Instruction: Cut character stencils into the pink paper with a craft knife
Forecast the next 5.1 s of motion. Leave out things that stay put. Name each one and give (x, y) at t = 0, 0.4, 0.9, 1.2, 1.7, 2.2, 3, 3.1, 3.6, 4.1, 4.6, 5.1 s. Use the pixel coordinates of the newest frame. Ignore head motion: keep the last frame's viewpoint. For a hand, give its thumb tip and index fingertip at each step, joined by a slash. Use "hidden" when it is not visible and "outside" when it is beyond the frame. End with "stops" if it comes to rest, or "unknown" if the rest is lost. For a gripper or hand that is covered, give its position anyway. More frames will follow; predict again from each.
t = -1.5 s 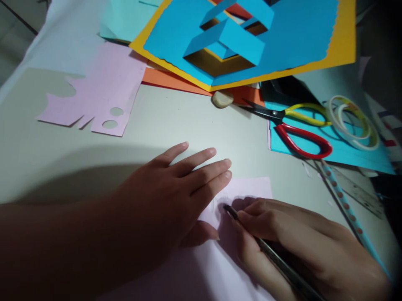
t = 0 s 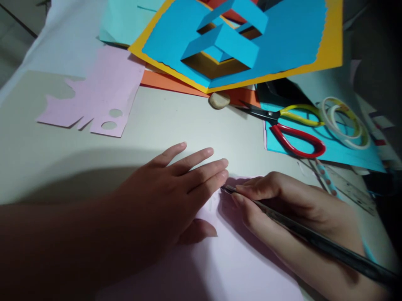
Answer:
metal craft knife: (308, 237) (309, 238) (309, 237) (308, 239) (300, 251) (304, 256) (325, 231) (324, 230) (328, 233) (327, 222) (324, 218) (329, 218)
left hand: (214, 226)/(224, 178) (216, 227)/(226, 179) (215, 226)/(226, 178) (215, 226)/(225, 179) (216, 221)/(227, 179) (214, 216)/(226, 176) (223, 236)/(227, 175) (222, 235)/(227, 174) (222, 237)/(226, 173) (220, 237)/(224, 174) (219, 233)/(225, 174) (216, 228)/(223, 174)
right hand: (236, 200)/(234, 208) (234, 204)/(233, 211) (234, 197)/(231, 204) (235, 198)/(233, 206) (232, 205)/(232, 214) (228, 205)/(237, 213) (239, 208)/(238, 218) (239, 206)/(235, 214) (232, 214)/(232, 208) (240, 203)/(231, 207) (238, 203)/(228, 204) (238, 202)/(232, 199)

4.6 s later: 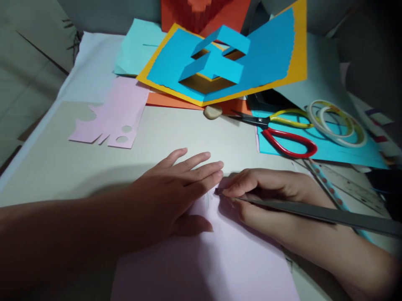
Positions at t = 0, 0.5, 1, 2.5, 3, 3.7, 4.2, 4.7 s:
metal craft knife: (307, 210) (310, 210) (302, 210) hidden hidden (280, 236) (292, 228) (292, 227)
left hand: (217, 229)/(222, 176) (215, 226)/(220, 176) (216, 231)/(221, 177) (217, 222)/(222, 175) stops

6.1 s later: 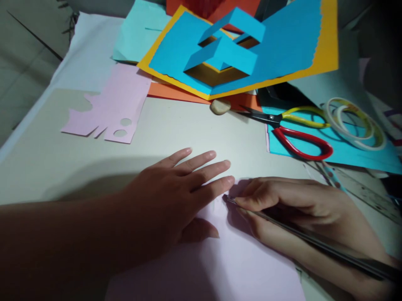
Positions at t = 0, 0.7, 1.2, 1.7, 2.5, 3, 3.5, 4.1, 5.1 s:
metal craft knife: (310, 238) (310, 238) (312, 230) (310, 233) (305, 244) (306, 243) (310, 244) (299, 259) (357, 235)
left hand: (216, 230)/(232, 183) (219, 231)/(231, 183) (218, 227)/(230, 183) (218, 225)/(232, 183) (219, 223)/(232, 183) (219, 221)/(233, 183) (217, 225)/(232, 183) (218, 229)/(230, 175) (201, 179)/(220, 185)
right hand: (238, 213)/(240, 218) (237, 217)/(242, 225) (241, 203)/(239, 210) (226, 204)/(238, 206) (227, 211)/(238, 212) (248, 211)/(245, 227) (248, 209)/(244, 219) (245, 224)/(241, 241) (259, 192)/(270, 202)

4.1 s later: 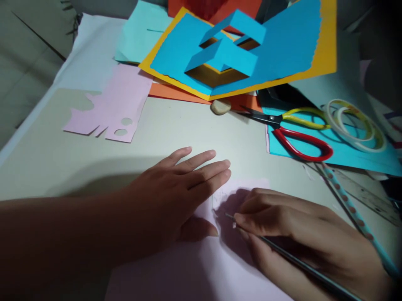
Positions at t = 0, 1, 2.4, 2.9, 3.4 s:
metal craft knife: (296, 259) (354, 236) (294, 190) hidden hidden
large pink stencil sheet: (206, 253) (211, 254) (220, 277) hidden hidden
left hand: (217, 229)/(229, 175) (200, 179)/(219, 184) (210, 233)/(227, 208) unknown
right hand: (243, 224)/(239, 241) (258, 192)/(269, 203) (234, 178)/(226, 160) unknown

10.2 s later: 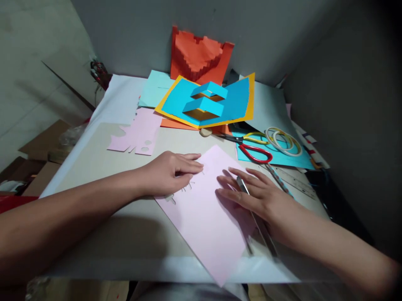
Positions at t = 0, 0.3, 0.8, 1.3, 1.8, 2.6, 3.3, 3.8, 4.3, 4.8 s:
metal craft knife: (256, 217) (250, 221) (286, 221) (257, 204) (259, 220) (254, 220) (243, 223) (234, 223) (232, 222) (238, 221)
large pink stencil sheet: (211, 209) (214, 203) (235, 217) (236, 215) (234, 212) stops
left hand: (189, 174)/(207, 172) (188, 174)/(206, 168) (199, 212)/(206, 173) (208, 228)/(205, 176) (206, 215)/(204, 175) (205, 212)/(208, 177) (207, 213)/(208, 177) stops
right hand: (240, 207)/(217, 194) (227, 217)/(216, 191) (252, 216)/(231, 193) (214, 197)/(219, 205) (213, 205)/(214, 213) (211, 206)/(211, 211) (211, 211)/(209, 208) (205, 218)/(206, 216) (213, 220)/(206, 212) (210, 216)/(210, 214)

